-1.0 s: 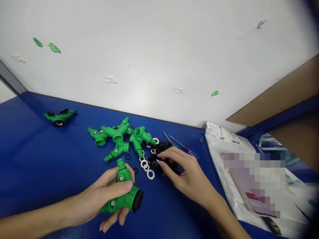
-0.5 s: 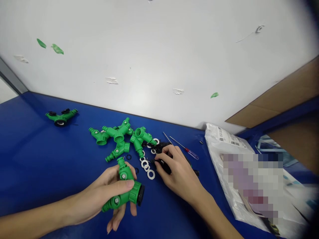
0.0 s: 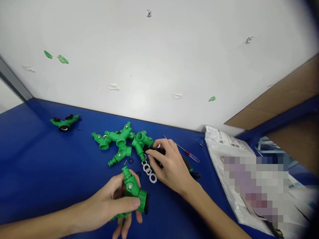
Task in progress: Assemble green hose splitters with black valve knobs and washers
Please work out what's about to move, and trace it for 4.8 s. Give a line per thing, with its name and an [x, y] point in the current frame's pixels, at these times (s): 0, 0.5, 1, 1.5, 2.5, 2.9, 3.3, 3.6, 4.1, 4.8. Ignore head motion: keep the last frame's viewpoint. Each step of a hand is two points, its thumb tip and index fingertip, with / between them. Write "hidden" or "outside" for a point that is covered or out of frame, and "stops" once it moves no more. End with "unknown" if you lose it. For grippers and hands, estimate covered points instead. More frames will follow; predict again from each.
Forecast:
green Y-shaped hose splitter: [132, 198] [134, 198] [134, 195] [134, 195] [133, 194] [133, 193] [133, 190] [133, 185] [133, 186] [136, 199]
green and black screwdriver: [186, 164] [177, 154] [182, 153] hidden hidden hidden [185, 159] stops
left hand: [144, 196]/[137, 190] [146, 199]/[140, 190] [143, 196]/[137, 188] [144, 196]/[138, 187] [143, 194]/[136, 185] [142, 194]/[135, 185] [143, 190]/[137, 184] [143, 187]/[139, 177] [139, 177]/[143, 174] [142, 180]/[146, 180]
right hand: [150, 156]/[145, 155] [168, 149]/[165, 151] [181, 152]/[175, 147] [168, 151]/[164, 151] [176, 156]/[172, 157] [175, 159]/[176, 162] [176, 163]/[182, 172] [173, 174]/[170, 173] [175, 168]/[171, 169] [159, 184]/[161, 180]

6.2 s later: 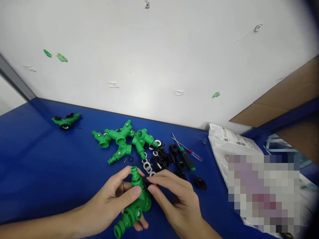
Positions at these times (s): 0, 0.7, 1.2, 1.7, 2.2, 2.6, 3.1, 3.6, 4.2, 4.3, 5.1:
green Y-shaped hose splitter: [137, 204] [136, 205] [136, 209] [135, 208] [135, 209] stops
black valve knob: [147, 183] [145, 189] [145, 194] [145, 193] [145, 196] [146, 198] [146, 193] [145, 188] stops
left hand: [143, 184]/[147, 177] [143, 180]/[151, 172] [144, 184]/[155, 181] [143, 182]/[151, 177] [145, 183]/[155, 191] [145, 184]/[149, 204] [139, 189]/[147, 182] [138, 194]/[150, 178] [139, 188]/[142, 191] [139, 187]/[144, 190] [142, 185]/[149, 204]
right hand: [152, 185]/[145, 182] [158, 193]/[144, 189] [158, 200]/[142, 194] [151, 199]/[143, 192] [153, 199]/[142, 194] [154, 200]/[144, 202] [148, 198]/[144, 189] [144, 196]/[138, 181] [146, 195]/[139, 179] [146, 194]/[138, 180] [151, 203]/[138, 198]

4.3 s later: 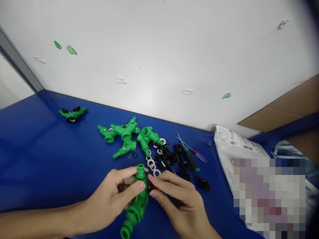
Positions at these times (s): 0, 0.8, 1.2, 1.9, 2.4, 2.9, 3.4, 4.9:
left hand: [145, 183]/[148, 186] [149, 181]/[154, 201] [148, 176]/[157, 182] [149, 183]/[157, 185] [146, 177]/[154, 173] [149, 186]/[160, 181] [147, 180]/[153, 176] [147, 178]/[156, 174]
right hand: [152, 191]/[145, 176] [156, 200]/[145, 194] [159, 192]/[148, 185] [155, 190]/[155, 182] [154, 191]/[152, 177] [152, 189]/[145, 173] [150, 190]/[145, 181] [146, 201]/[153, 187]

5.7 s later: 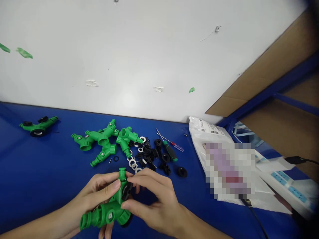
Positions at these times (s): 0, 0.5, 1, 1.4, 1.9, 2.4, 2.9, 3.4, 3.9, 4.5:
green Y-shaped hose splitter: [114, 206] [107, 199] [113, 194] [115, 194] [114, 194] [115, 196] [122, 188] [124, 189] [126, 193] [126, 198]
black valve knob: [127, 191] [120, 182] [120, 174] [121, 176] [120, 177] [120, 178] [130, 173] [130, 174] [133, 178] [133, 187]
black valve knob: hidden hidden hidden hidden hidden hidden [149, 159] [155, 170] hidden hidden
left hand: [124, 179]/[134, 175] [115, 169]/[128, 170] [114, 168]/[125, 153] [106, 182]/[127, 156] [113, 220]/[126, 154] [112, 223]/[125, 155] [122, 198]/[125, 171] [120, 195]/[123, 189] [123, 205]/[128, 173] [117, 213]/[131, 176]
right hand: [122, 208]/[126, 182] [155, 154]/[152, 146] [145, 163]/[140, 160] [150, 160]/[146, 158] [151, 157]/[142, 154] [152, 155]/[145, 153] [150, 160]/[145, 155] [157, 165]/[151, 176] [129, 183]/[133, 175] [133, 195]/[127, 184]

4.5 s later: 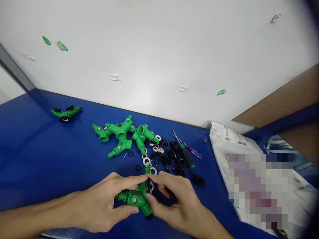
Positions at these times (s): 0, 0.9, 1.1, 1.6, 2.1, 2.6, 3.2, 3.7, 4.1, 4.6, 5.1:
green Y-shaped hose splitter: [140, 196] [142, 177] [141, 176] [141, 175] [140, 174] [135, 175] [136, 177] [132, 175] [141, 173] [145, 174] [131, 163]
black valve knob: [149, 186] [152, 170] [151, 169] [151, 168] [151, 167] hidden hidden hidden [151, 171] [155, 174] [139, 161]
black valve knob: hidden [179, 166] [174, 164] [172, 167] [169, 172] [137, 177] [135, 175] [131, 173] [133, 174] [136, 174] [122, 156]
left hand: [130, 208]/[146, 175] [138, 188]/[137, 179] [138, 184]/[137, 174] [138, 182]/[137, 174] [138, 182]/[138, 172] [139, 184]/[138, 177] [139, 187]/[137, 178] [137, 181]/[137, 174] [136, 183]/[137, 166] [140, 182]/[141, 157] [129, 152]/[131, 145]
right hand: [149, 194]/[145, 182] [179, 166]/[164, 154] [170, 166]/[160, 149] [164, 174]/[164, 160] [160, 180]/[163, 166] [138, 180]/[132, 185] [144, 178]/[132, 185] [138, 175]/[123, 176] [168, 155]/[162, 141] [150, 180]/[148, 164] [168, 165]/[165, 161]

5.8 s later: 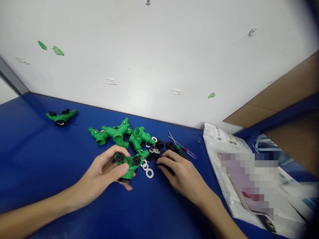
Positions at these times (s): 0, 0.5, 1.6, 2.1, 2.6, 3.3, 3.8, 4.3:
black valve knob: [120, 157] [121, 158] [123, 161] stops
small silver screw: hidden hidden [162, 162] [151, 227] [147, 215] [135, 193] [123, 170] hidden
left hand: [130, 163]/[131, 158] [133, 170]/[131, 159] [135, 176]/[132, 164] [133, 174]/[129, 163] [134, 174]/[130, 163] [133, 178]/[129, 166] [131, 168]/[136, 161] [128, 166]/[135, 158]
right hand: [161, 165]/[155, 165] [163, 165]/[161, 168] [164, 164]/[162, 167] [176, 210]/[173, 210] [155, 227]/[143, 218] [162, 187]/[158, 195] [135, 168]/[131, 174] [126, 161]/[121, 167]

